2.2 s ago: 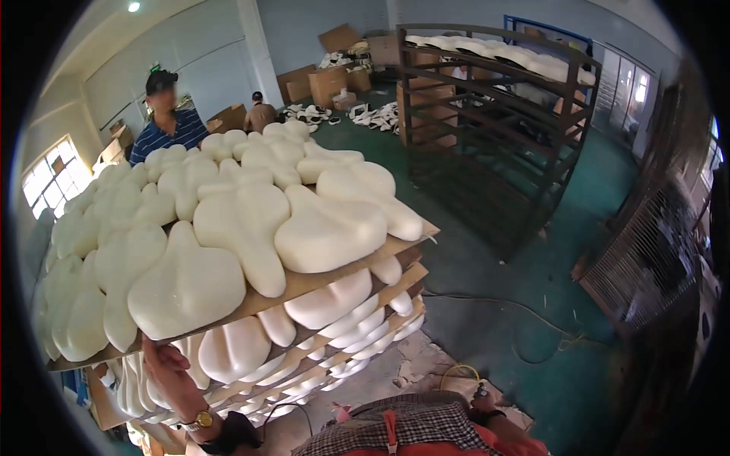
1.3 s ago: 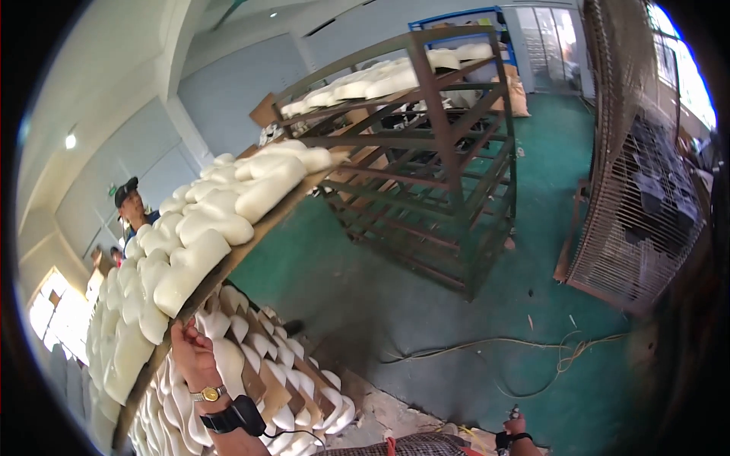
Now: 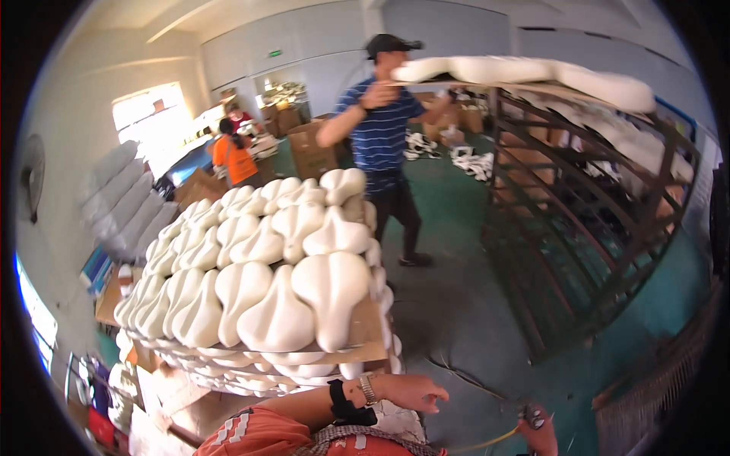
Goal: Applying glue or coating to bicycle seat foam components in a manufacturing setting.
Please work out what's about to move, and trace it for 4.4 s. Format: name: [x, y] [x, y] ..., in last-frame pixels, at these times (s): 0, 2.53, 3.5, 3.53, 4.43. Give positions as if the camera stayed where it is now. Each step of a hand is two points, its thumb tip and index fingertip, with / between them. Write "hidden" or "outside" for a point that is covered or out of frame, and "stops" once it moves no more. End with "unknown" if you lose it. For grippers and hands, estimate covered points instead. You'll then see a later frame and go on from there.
metal spray gun with green nozzle: [534, 417] [74, 260] [70, 282] [70, 289] [64, 307]
yellow hose: [485, 443] [120, 354] [114, 341] [114, 343] [116, 352]
left hand: [435, 412]/[442, 400] [135, 400]/[140, 405] [120, 399]/[126, 404] [120, 400]/[126, 405] [133, 407]/[140, 412]
right hand: [517, 427]/[523, 416] [76, 270]/[80, 268] [71, 289]/[74, 281] [70, 297]/[74, 287] [62, 317]/[68, 302]

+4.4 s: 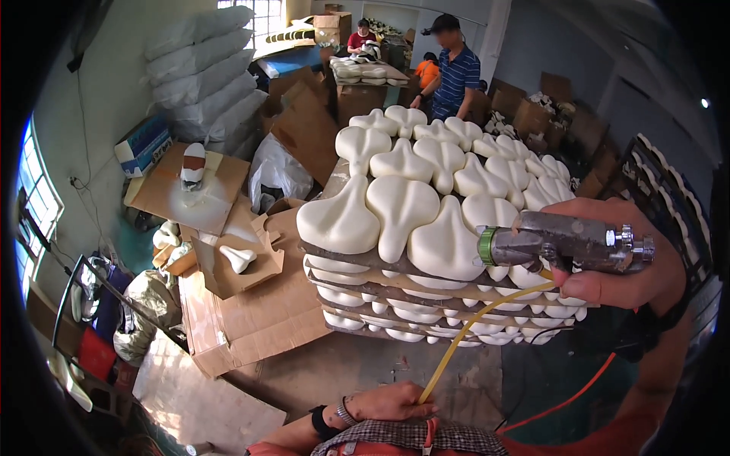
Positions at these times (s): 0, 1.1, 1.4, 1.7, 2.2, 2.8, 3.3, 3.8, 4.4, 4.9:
metal spray gun with green nozzle: [565, 243] [605, 180] [613, 231] [618, 303] [628, 208] [623, 187] [644, 244] [651, 303] [653, 298] [652, 222]
yellow hose: [473, 319] [575, 346] [573, 384] [557, 415] [596, 358] [602, 338] [602, 374] [598, 406] [606, 386] [618, 346]
left hand: [436, 410]/[422, 411] [451, 418]/[436, 416] [432, 429]/[421, 424] [423, 431]/[413, 426] [457, 417]/[445, 414] [481, 410]/[467, 411] [473, 427]/[460, 424] [466, 435]/[460, 430] [485, 423]/[479, 419] [497, 413]/[485, 411]
right hand: [576, 279]/[540, 224] [597, 212]/[594, 203] [608, 274]/[607, 228] [618, 336]/[610, 280] [624, 231]/[620, 211] [618, 209]/[613, 188] [636, 268]/[633, 240] [648, 332]/[644, 288] [652, 316]/[647, 275] [645, 241]/[642, 224]

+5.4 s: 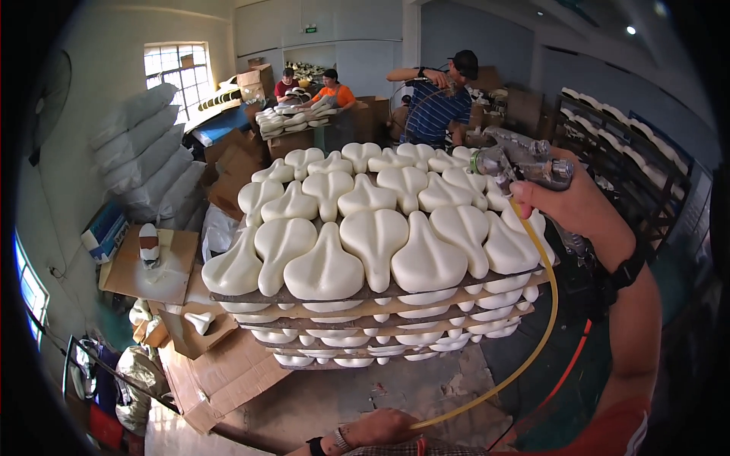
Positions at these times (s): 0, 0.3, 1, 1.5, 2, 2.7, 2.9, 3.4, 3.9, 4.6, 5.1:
metal spray gun with green nozzle: [521, 162] [547, 266] [573, 287] [567, 177] [570, 171] [616, 257] [621, 304] [623, 211] [607, 188] [635, 236] [647, 247]
yellow hose: [541, 344] [544, 402] [546, 403] [569, 323] [571, 318] [587, 401] [580, 410] [619, 324] [624, 281] [633, 324] [635, 334]
left hand: [418, 433]/[412, 429] [415, 441]/[408, 436] [427, 444]/[423, 436] [458, 419]/[449, 417] [463, 416]/[456, 413] [453, 448]/[447, 441] [456, 444]/[449, 438] [515, 400]/[509, 396] [568, 363]/[562, 364] [561, 389]/[555, 388] [557, 400]/[552, 399]
right hand: [515, 194]/[509, 172] [550, 294]/[533, 246] [578, 318]/[559, 264] [562, 202]/[556, 186] [564, 196]/[564, 190] [615, 302]/[604, 253] [622, 335]/[606, 282] [626, 234]/[617, 203] [609, 197]/[604, 175] [642, 254]/[628, 227] [652, 266]/[638, 236]

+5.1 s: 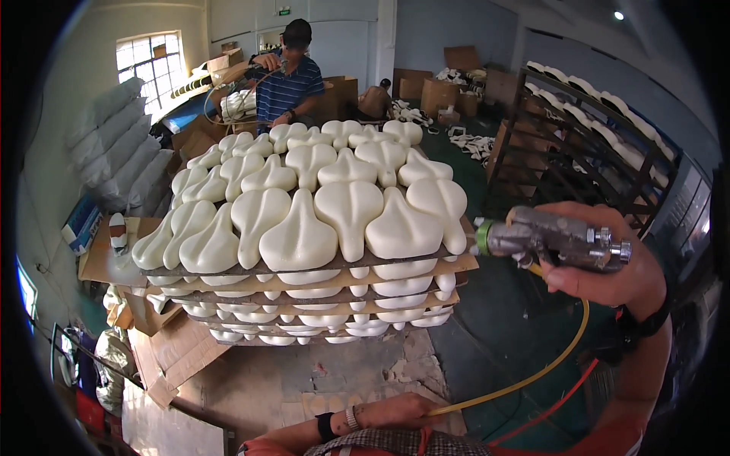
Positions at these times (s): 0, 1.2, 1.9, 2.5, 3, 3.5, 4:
metal spray gun with green nozzle: [552, 241] [561, 155] [593, 193] [622, 273] [615, 270] [620, 316] [610, 361]
yellow hose: [542, 372] [553, 306] [563, 327] [565, 395] [552, 397] [540, 430] [505, 440]
left hand: [438, 421]/[437, 417] [441, 394]/[440, 392] [444, 411]/[440, 409] [441, 438]/[431, 434] [432, 449]/[420, 446] outside outside
right hand: [559, 276]/[535, 218] [558, 180]/[552, 157] [593, 221]/[585, 189] [620, 296]/[613, 252] [607, 308]/[603, 255] [606, 358]/[610, 298] [594, 391]/[604, 330]

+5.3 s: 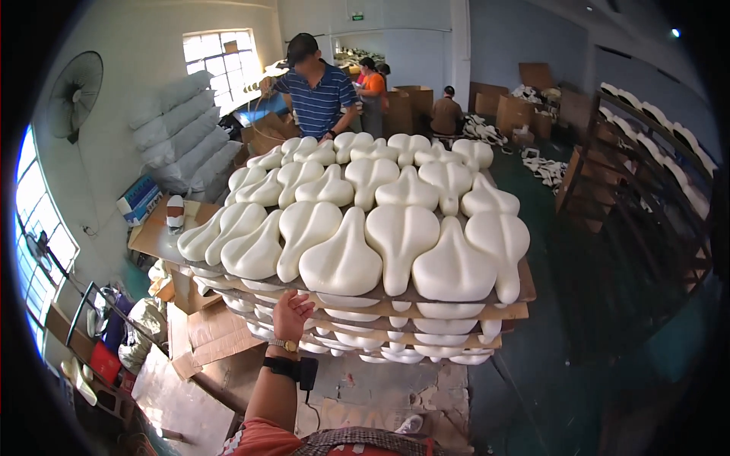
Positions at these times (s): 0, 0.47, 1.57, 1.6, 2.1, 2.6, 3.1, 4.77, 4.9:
dark board of white foam saddles: [356, 205] [353, 208] [367, 207] [366, 206] [367, 198] [398, 173] [500, 153] hidden hidden
metal spray gun with green nozzle: hidden hidden hidden hidden hidden hidden hidden [472, 309] [453, 312]
left hand: [287, 295]/[296, 295] [288, 286]/[299, 291] [296, 277]/[304, 288] [296, 277]/[304, 288] [292, 265]/[299, 278] [325, 226]/[328, 243] [547, 230]/[549, 244] [518, 357]/[522, 346] [503, 362]/[507, 349]
right hand: [460, 442]/[467, 434] [490, 426]/[499, 412] [478, 446]/[484, 442] [478, 447]/[484, 443] [472, 455]/[476, 452] outside outside [492, 417]/[483, 402] [441, 439]/[429, 433]

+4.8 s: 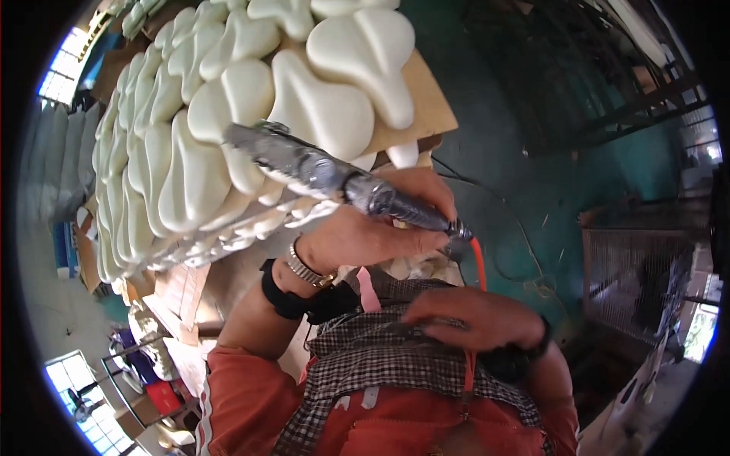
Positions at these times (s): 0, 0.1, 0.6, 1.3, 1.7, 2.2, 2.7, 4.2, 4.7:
metal spray gun with green nozzle: [325, 174] [292, 194] [268, 322] [309, 355] [333, 358] [317, 367] [351, 363] [339, 352] [337, 352]
yellow hose: hidden [418, 292] [381, 333] [341, 324] [343, 321] [324, 336] [331, 334] [360, 319] [358, 319]
left hand: [445, 245]/[449, 221] [418, 259]/[420, 236] [357, 325]/[349, 314] [359, 353]/[357, 345] [376, 359]/[371, 349] [359, 359]/[354, 353] [373, 359]/[374, 351] [382, 351]/[383, 344] [381, 350]/[381, 343]
right hand: [432, 333]/[412, 311] [387, 344]/[371, 337] [387, 367]/[388, 364] [384, 337]/[387, 334] [385, 351]/[383, 347] [397, 403]/[401, 394] [386, 363]/[381, 357] [401, 368]/[401, 364] [402, 368]/[403, 363]

